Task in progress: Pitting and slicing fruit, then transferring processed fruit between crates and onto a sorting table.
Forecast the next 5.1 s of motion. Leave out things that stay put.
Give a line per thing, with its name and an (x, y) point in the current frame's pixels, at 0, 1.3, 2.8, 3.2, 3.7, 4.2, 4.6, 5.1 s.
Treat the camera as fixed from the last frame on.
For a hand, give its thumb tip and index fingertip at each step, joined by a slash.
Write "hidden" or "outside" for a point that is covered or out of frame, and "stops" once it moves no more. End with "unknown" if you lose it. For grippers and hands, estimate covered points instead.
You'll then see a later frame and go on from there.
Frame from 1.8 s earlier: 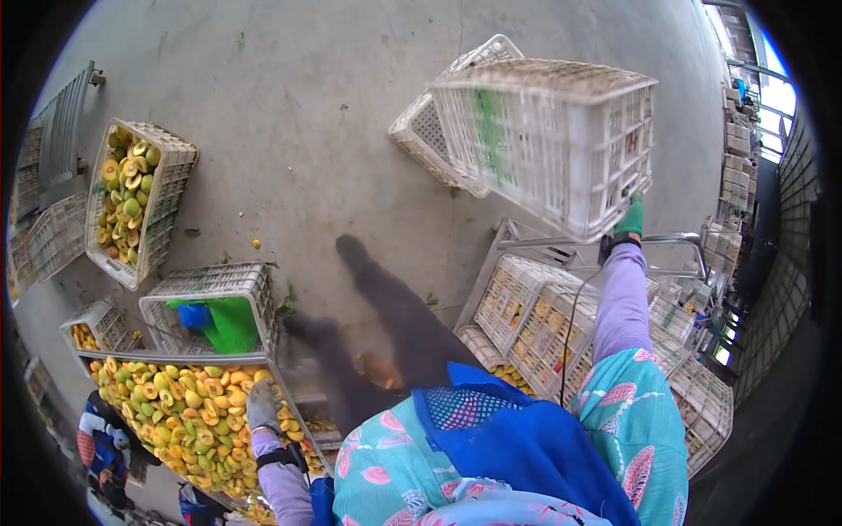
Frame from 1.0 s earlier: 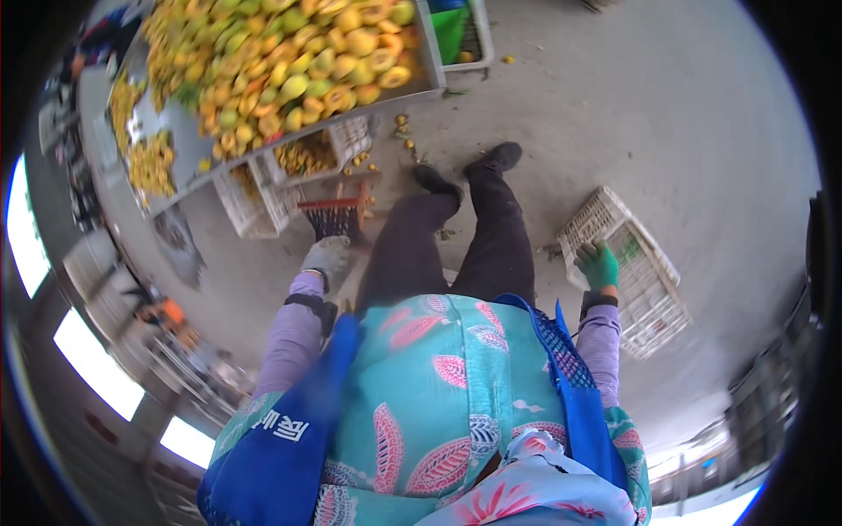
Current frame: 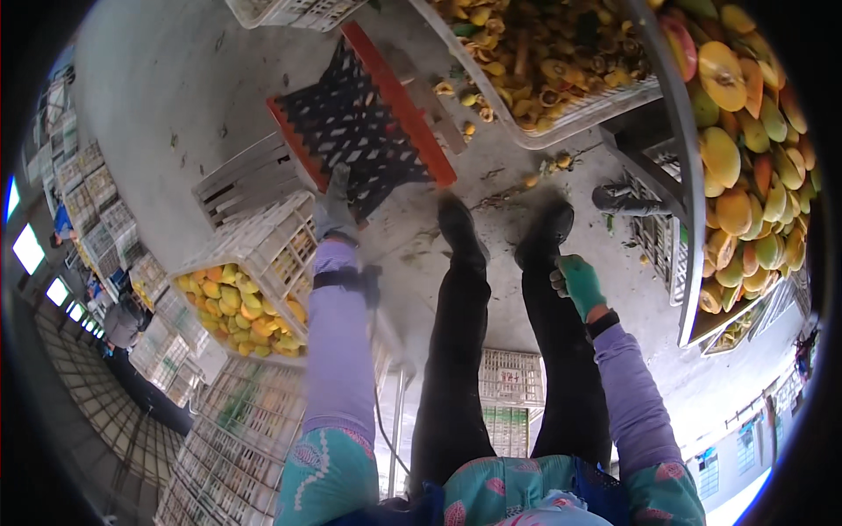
red folding stool with black woven seat: (362, 125) (268, 128) (268, 128) (268, 128) (267, 114) (280, 170) (348, 191) (360, 179)
wooden-handled pitting knife: hidden hidden hidden hidden hidden (516, 66) (562, 123) (587, 100)
handful of fruit scraps and leaves: (471, 112) (434, 118) (486, 185) (464, 178) hidden hidden hidden hidden
left hand: (333, 172)/(325, 183) (434, 110)/(425, 90) (462, 186)/(470, 160) (463, 185)/(460, 166) (276, 122)/(266, 120) (322, 152)/(276, 158) (398, 192)/(377, 189) (453, 203)/(440, 188)
right hand: (555, 258)/(550, 264) (445, 106)/(440, 83) (503, 200)/(509, 189) (469, 191)/(472, 174) (509, 65)/(517, 60) (508, 80)/(525, 85) (561, 135)/(577, 131) (591, 129)/(598, 109)

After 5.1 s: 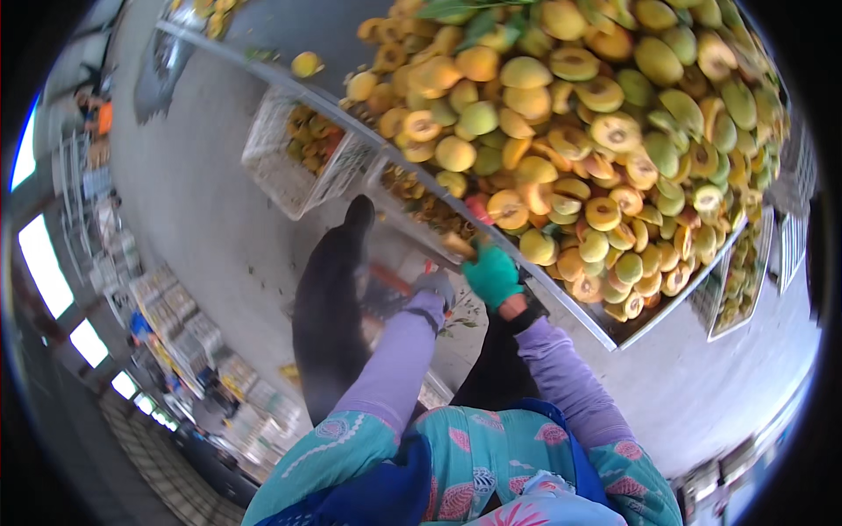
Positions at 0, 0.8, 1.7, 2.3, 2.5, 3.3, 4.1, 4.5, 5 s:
wooden-handled pitting knife: (459, 246) hidden (410, 210) (369, 164) (382, 165) (399, 205) (385, 214) (367, 230) (355, 212)
yellow peach half: hidden hidden hidden (339, 113) (375, 148) (395, 197) (410, 184) (385, 188) (336, 150)
left hand: (445, 294)/(438, 286) (398, 258)/(399, 257) (318, 61)/(311, 52) (328, 108)/(344, 89) (376, 149)/(383, 131) (389, 176)/(401, 180) (425, 187)/(429, 184) (393, 171)/(403, 185) (328, 131)/(345, 132)
right hand: (462, 262)/(469, 245) (453, 223)/(451, 210) (406, 225)/(421, 216) (367, 176)/(383, 174) (372, 173)/(390, 173) (386, 210)/(404, 210) (385, 194)/(377, 196) (367, 203)/(359, 213) (350, 197)/(348, 205)

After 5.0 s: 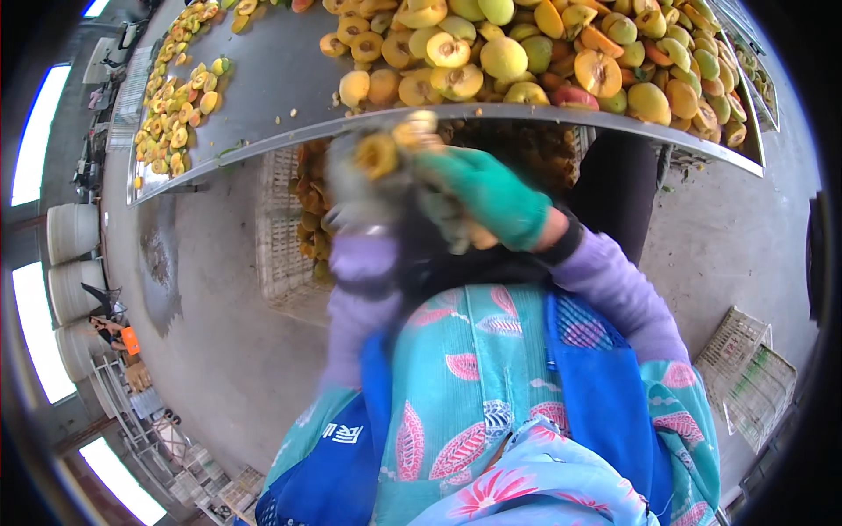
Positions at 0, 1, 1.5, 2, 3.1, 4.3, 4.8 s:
wooden-handled pitting knife: (450, 188) (443, 122) (449, 125) (471, 174) (439, 125) (424, 115) (431, 126)
yellow peach half: (354, 88) (428, 105) (443, 100) (327, 147) hidden hidden hidden
yellow peach half: (383, 87) (383, 87) (383, 87) (383, 87) (434, 100) hidden hidden
yellow peach half: (418, 88) (418, 88) (418, 88) (418, 88) hidden (411, 95) (428, 104)
left hand: (354, 131)/(375, 127) (413, 82)/(423, 76) (417, 69)/(427, 65) (323, 113)/(334, 107) (403, 72)/(421, 70) (370, 71)/(413, 67) (399, 75)/(424, 74)
right hand: (432, 161)/(433, 189) (438, 131)/(461, 138) (439, 136)/(454, 140) (469, 137)/(465, 168) (428, 129)/(435, 141) (419, 127)/(444, 130) (425, 134)/(436, 143)

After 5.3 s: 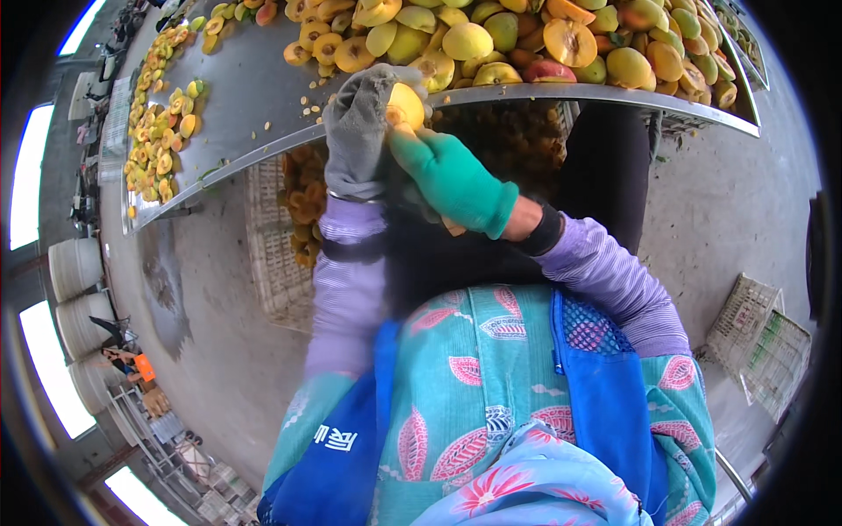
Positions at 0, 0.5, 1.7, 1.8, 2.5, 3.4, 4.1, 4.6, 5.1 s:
wooden-handled pitting knife: (418, 164) (470, 185) (398, 124) (399, 126) (422, 171) (392, 106) (437, 87) (419, 118) (425, 176)
yellow peach half: (353, 54) (353, 54) (391, 103) (392, 106) (299, 147) hidden hidden hidden hidden
yellow peach half: hidden hidden (395, 52) (395, 52) (395, 52) (382, 84) (408, 71) (402, 96) (407, 102)
left hand: (367, 72)/(397, 70) (301, 110)/(286, 108) (352, 82)/(373, 73) (352, 81)/(373, 74) (288, 114)/(304, 107) (349, 73)/(365, 58) (411, 93)/(391, 47) (360, 82)/(389, 71) (381, 60)/(417, 78)
right hand: (398, 133)/(405, 159) (445, 140)/(450, 168) (387, 126)/(403, 134) (388, 129)/(401, 143) (417, 121)/(415, 160) (388, 116)/(408, 126) (435, 100)/(454, 106) (414, 131)/(435, 136) (405, 126)/(405, 166)

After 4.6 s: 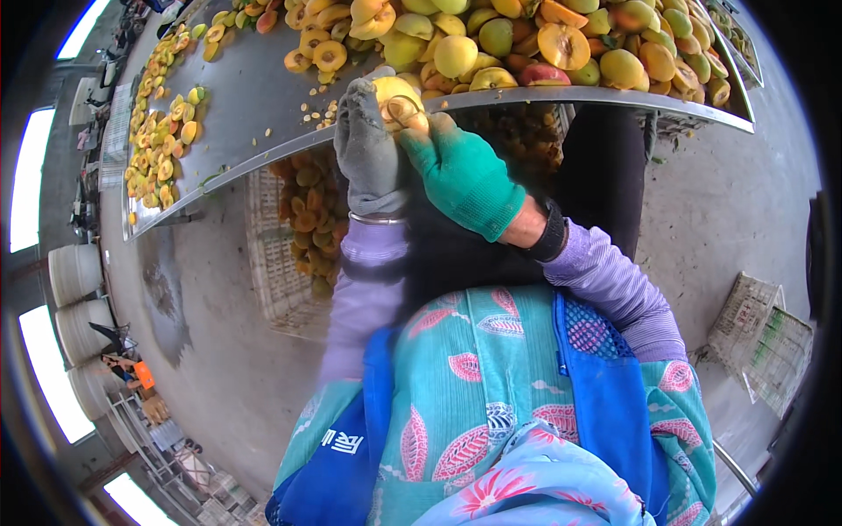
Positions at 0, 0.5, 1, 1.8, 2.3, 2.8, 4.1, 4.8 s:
wooden-handled pitting knife: (414, 124) (421, 180) (451, 176) (375, 77) (388, 101) (408, 159) (396, 110) (418, 153)
yellow peach half: (397, 103) (403, 108) (287, 168) hidden hidden hidden hidden hidden
yellow peach half: (372, 17) (372, 17) (372, 17) (357, 69) (379, 78) (372, 101) hidden hidden
left hand: (357, 90)/(384, 79) (377, 67)/(412, 84) (278, 140)/(288, 129) (333, 54)/(346, 40) (343, 53)/(376, 52) (343, 81)/(369, 78) (367, 79)/(372, 68) (370, 64)/(402, 74)
right hand: (409, 136)/(431, 142) (401, 131)/(402, 171) (439, 134)/(429, 167) (370, 90)/(398, 93) (377, 103)/(389, 126) (377, 120)/(376, 161) (391, 121)/(414, 127) (393, 109)/(387, 142)

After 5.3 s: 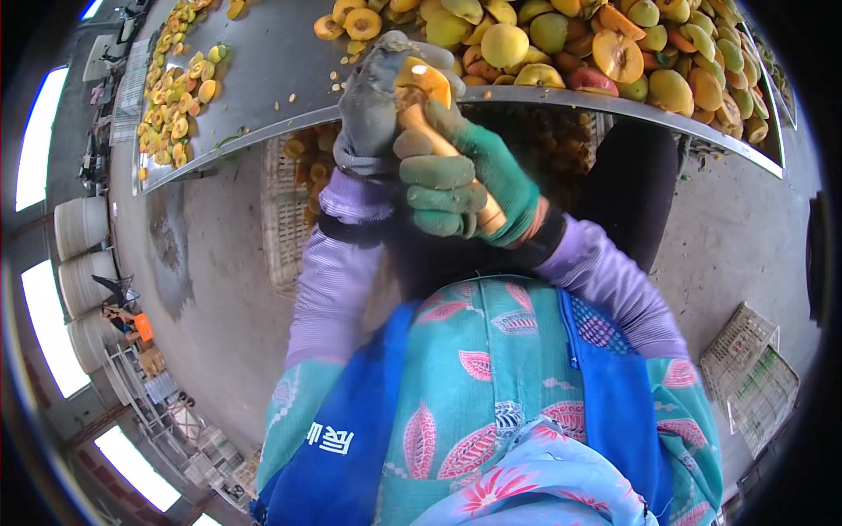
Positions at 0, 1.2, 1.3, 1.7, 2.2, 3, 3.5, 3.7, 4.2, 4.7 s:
wooden-handled pitting knife: (447, 158) (448, 99) (448, 100) (438, 116) (463, 158) (495, 82) (445, 93) (453, 162) (516, 169) (526, 131)
yellow peach half: hidden (432, 77) (422, 83) (427, 95) (452, 82) hidden hidden hidden hidden hidden
yellow peach half: (363, 24) (363, 24) (363, 24) (363, 24) (363, 24) (380, 27) (441, 68) (444, 88) hidden hidden
left hand: (394, 48)/(434, 59) (393, 56)/(437, 47) (384, 58)/(427, 51) (389, 67)/(432, 61) (451, 44)/(469, 61) (390, 41)/(376, 29) (410, 47)/(435, 43) (412, 58)/(443, 64) (363, 137)/(362, 133) (324, 37)/(315, 37)
right hand: (437, 104)/(434, 146) (442, 109)/(459, 114) (437, 111)/(458, 117) (434, 126)/(453, 119) (451, 102)/(435, 147) (491, 83)/(488, 103) (434, 99)/(456, 110) (434, 106)/(437, 143) (511, 122)/(503, 144) (503, 75)/(484, 102)

